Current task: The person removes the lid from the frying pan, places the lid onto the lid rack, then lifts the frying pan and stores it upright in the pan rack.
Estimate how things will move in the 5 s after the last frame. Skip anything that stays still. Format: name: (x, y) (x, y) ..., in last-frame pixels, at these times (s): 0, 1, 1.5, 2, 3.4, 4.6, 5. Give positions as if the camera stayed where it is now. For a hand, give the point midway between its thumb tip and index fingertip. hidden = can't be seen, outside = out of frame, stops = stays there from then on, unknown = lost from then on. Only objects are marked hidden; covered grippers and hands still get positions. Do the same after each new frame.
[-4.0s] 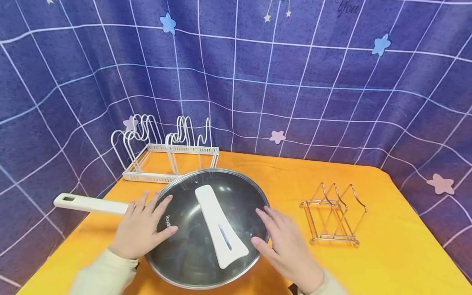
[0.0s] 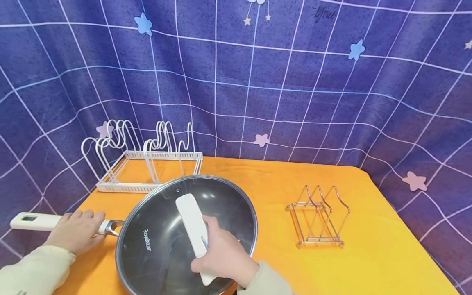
glass lid with white handle: (192, 233) (193, 232) (193, 232) (201, 221) (256, 200) (311, 177) (328, 173)
left hand: (96, 230) (98, 234) (100, 232) (102, 224) (148, 216) (191, 223) (202, 220)
right hand: (195, 240) (198, 237) (199, 237) (208, 231) (256, 224) (306, 212) (321, 209)

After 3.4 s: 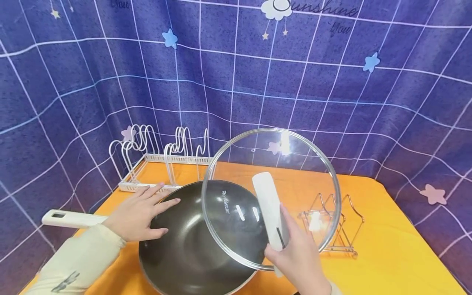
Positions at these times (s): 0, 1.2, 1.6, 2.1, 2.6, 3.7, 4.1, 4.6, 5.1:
glass lid with white handle: (271, 203) (325, 183) (342, 180) (378, 175) (411, 169) (456, 175) (448, 176) (439, 181) (409, 181)
left hand: (168, 214) (208, 223) (218, 221) (242, 217) (264, 213) (321, 220) stops
right hand: (270, 226) (319, 216) (334, 214) (363, 210) (394, 207) (433, 214) (426, 213) (417, 211) (386, 210)

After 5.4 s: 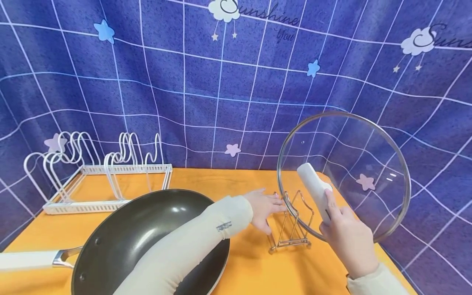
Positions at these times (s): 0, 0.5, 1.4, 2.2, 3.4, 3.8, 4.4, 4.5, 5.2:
glass lid with white handle: (339, 178) (327, 188) (323, 188) (323, 188) (328, 190) (332, 194) stops
right hand: (322, 207) (314, 215) (307, 214) (302, 218) (312, 217) stops

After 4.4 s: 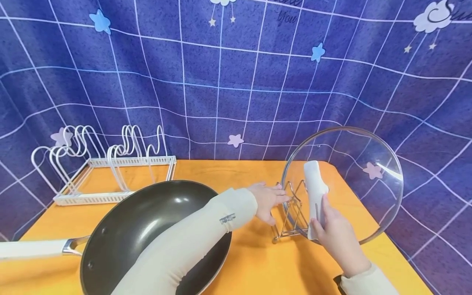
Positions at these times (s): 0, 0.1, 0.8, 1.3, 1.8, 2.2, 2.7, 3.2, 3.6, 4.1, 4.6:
black frying pan with white handle: (154, 237) (154, 237) (154, 237) (154, 237) (154, 237) (154, 237) (154, 237) (154, 237) (154, 237) (149, 248) (148, 247)
right hand: (314, 208) (314, 208) (315, 208) (313, 209) (304, 201) (284, 200) (249, 213) (226, 226) (222, 232) (218, 245) (217, 244)

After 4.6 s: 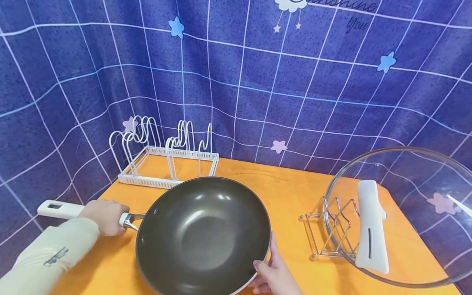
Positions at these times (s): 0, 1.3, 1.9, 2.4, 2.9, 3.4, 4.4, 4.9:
black frying pan with white handle: (204, 236) (235, 225) (239, 225) (239, 226) (238, 224) (238, 224) (245, 215) (249, 208)
left hand: (117, 224) (143, 221) (151, 221) (133, 222) (147, 224) (153, 223) (156, 223) (165, 219)
right hand: (257, 247) (284, 226) (291, 240) (278, 247) (277, 253) unknown

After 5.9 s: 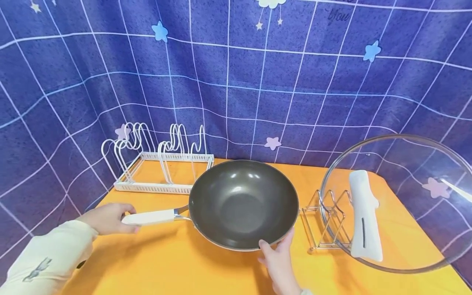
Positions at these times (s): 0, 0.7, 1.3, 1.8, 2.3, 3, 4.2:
black frying pan with white handle: (243, 206) (244, 204) (250, 189) (252, 187) (251, 189) (250, 182) (250, 182)
left hand: (130, 226) (128, 230) (145, 227) (153, 234) (158, 240) (178, 249) (216, 259)
right hand: (272, 231) (273, 227) (280, 202) (288, 200) (278, 208) (281, 197) (243, 239)

